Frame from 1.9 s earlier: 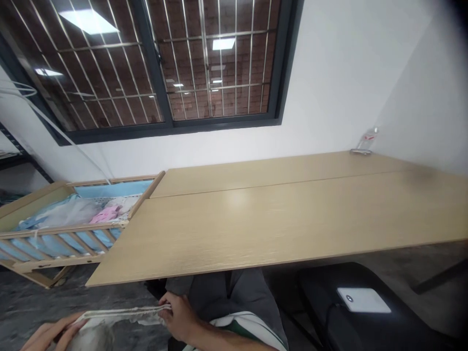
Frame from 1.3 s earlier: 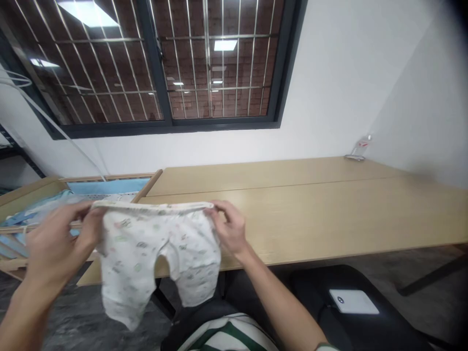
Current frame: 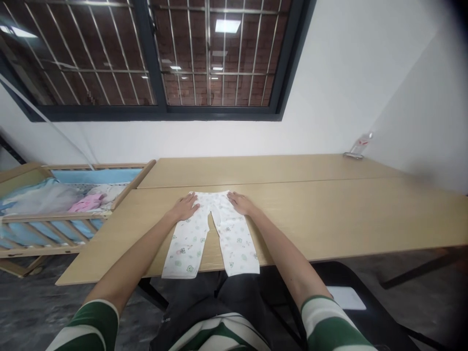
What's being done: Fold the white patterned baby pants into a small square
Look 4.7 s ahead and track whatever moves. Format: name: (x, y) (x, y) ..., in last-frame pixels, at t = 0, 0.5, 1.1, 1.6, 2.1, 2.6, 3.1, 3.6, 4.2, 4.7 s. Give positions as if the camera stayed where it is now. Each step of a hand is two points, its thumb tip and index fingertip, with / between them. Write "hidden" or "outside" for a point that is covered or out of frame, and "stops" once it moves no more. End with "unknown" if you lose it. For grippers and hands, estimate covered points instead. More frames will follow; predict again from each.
white patterned baby pants: (212, 226) (215, 222) (210, 221) (210, 221) (211, 221) (195, 220) (194, 228) (191, 227) (188, 219) (192, 226)
left hand: (199, 204)/(198, 196) (217, 203)/(217, 201) (258, 257)/(253, 258) (254, 257)/(251, 257) (248, 251)/(250, 257) (191, 244)/(192, 253) (168, 261)/(167, 268) (158, 259)/(160, 264) (191, 276)/(188, 257) (199, 276)/(194, 255)
right hand: (230, 199)/(225, 196) (231, 192)/(230, 186) (229, 196)/(236, 198) (231, 192)/(234, 195) (232, 189)/(232, 189) (204, 178)/(206, 176) (191, 192)/(190, 189) (187, 189)/(188, 186) (173, 254)/(162, 240) (194, 196)/(192, 189)

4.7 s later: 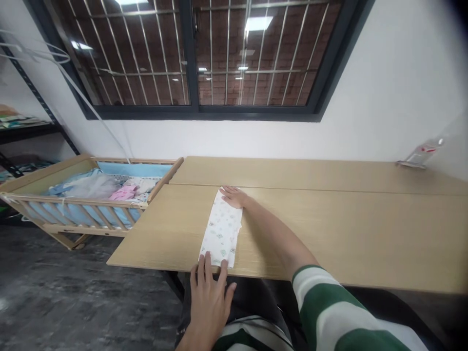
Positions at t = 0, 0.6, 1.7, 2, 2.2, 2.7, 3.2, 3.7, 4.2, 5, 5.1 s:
white patterned baby pants: (222, 228) (230, 225) (238, 219) (239, 218) (236, 214) (236, 223) (236, 223) (235, 224) (239, 248) (238, 229) (237, 228)
left hand: (232, 282)/(227, 260) (224, 272)/(227, 261) (231, 198)/(230, 197) (245, 232)/(237, 219) (251, 255)/(240, 239) (250, 254)/(241, 235) (250, 253)/(241, 235) (250, 258)/(241, 239) (225, 275)/(233, 262) (225, 227)/(223, 230) (223, 227)/(220, 225)
right hand: (223, 197)/(220, 190) (236, 234)/(230, 227) (243, 203)/(248, 197) (242, 203)/(241, 194) (224, 235)/(214, 220) (231, 214)/(227, 202) (231, 214)/(227, 201) (238, 215)/(233, 210) (257, 279)/(245, 259) (252, 222)/(253, 223) (252, 222)/(254, 217)

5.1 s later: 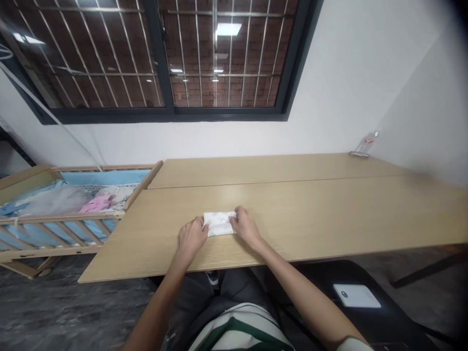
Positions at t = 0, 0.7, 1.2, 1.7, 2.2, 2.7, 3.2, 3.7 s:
white patterned baby pants: (219, 223) (218, 223) (221, 223) (220, 206) (220, 213) stops
left hand: (206, 224)/(203, 222) (223, 232)/(211, 216) (219, 238)/(215, 216) (210, 214)/(206, 207) (215, 223)/(209, 218) (236, 237)/(222, 223) (236, 237)/(223, 222) (230, 232)/(221, 220)
right hand: (233, 216)/(234, 211) (224, 226)/(223, 210) (228, 234)/(223, 215) (229, 198)/(230, 190) (221, 200)/(225, 196) (211, 223)/(201, 217) (218, 210)/(212, 202) (233, 193)/(227, 189)

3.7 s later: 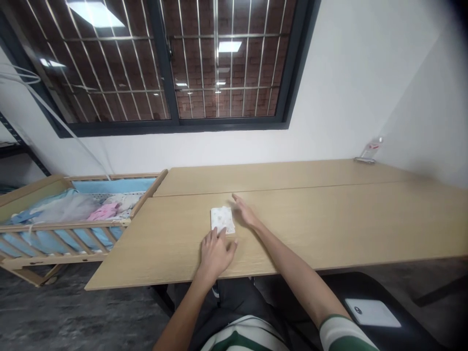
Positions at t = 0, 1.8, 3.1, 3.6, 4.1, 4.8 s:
white patterned baby pants: (222, 219) (155, 342) (148, 329) (126, 335) (128, 296) (221, 236)
left hand: (233, 239)/(224, 227) (151, 348)/(148, 343) (134, 323)/(133, 325) unknown
right hand: (236, 200)/(229, 196) (163, 314)/(165, 313) unknown

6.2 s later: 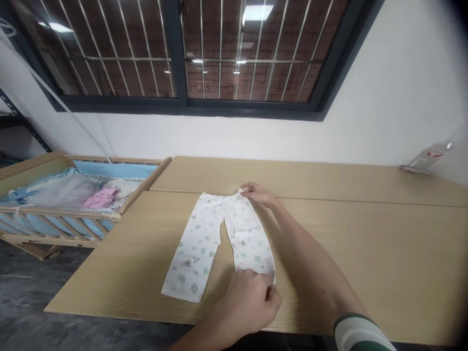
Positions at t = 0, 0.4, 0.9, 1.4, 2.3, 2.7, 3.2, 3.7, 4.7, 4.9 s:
white patterned baby pants: (222, 239) (202, 244) (197, 246) (199, 236) (219, 243) (224, 242) (230, 257) (233, 242) (231, 223) (230, 227)
left hand: (272, 290)/(268, 304) (204, 283)/(204, 314) (160, 287)/(161, 301) (195, 310)/(187, 284) (225, 311)/(223, 285) (210, 293)/(219, 284) (217, 328)/(222, 317) (220, 263)/(226, 262) (237, 270)/(225, 254) (235, 267)/(226, 246)
right hand: (242, 194)/(241, 189) (215, 186)/(217, 181) (198, 194)/(199, 190) (168, 295)/(155, 267) (216, 205)/(211, 197) (233, 239)/(228, 238) (241, 347)/(232, 304) (253, 263)/(248, 262) (215, 248)/(203, 234) (219, 233)/(211, 219)

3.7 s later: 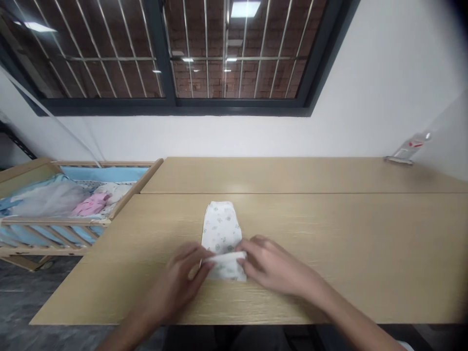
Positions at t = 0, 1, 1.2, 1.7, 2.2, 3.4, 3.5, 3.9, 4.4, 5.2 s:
white patterned baby pants: (222, 240) (222, 222) (222, 225) (223, 228) (222, 216) (222, 211) (222, 212) (222, 212) (223, 211) (224, 221)
left hand: (209, 262)/(215, 260) (229, 268)/(218, 253) (228, 265)/(219, 245) (208, 246)/(211, 248) (211, 217)/(211, 218) (227, 222)/(222, 204) (225, 223)/(219, 205) (221, 226)/(216, 206) (218, 219)/(220, 211) (212, 222)/(209, 209)
right hand: (242, 260)/(238, 259) (206, 248)/(194, 234) (210, 232)/(203, 219) (220, 211)/(215, 201) (232, 229)/(227, 220) (221, 219)/(217, 204) (223, 219)/(219, 204) (228, 223)/(226, 205) (231, 215)/(227, 210) (232, 212)/(239, 202)

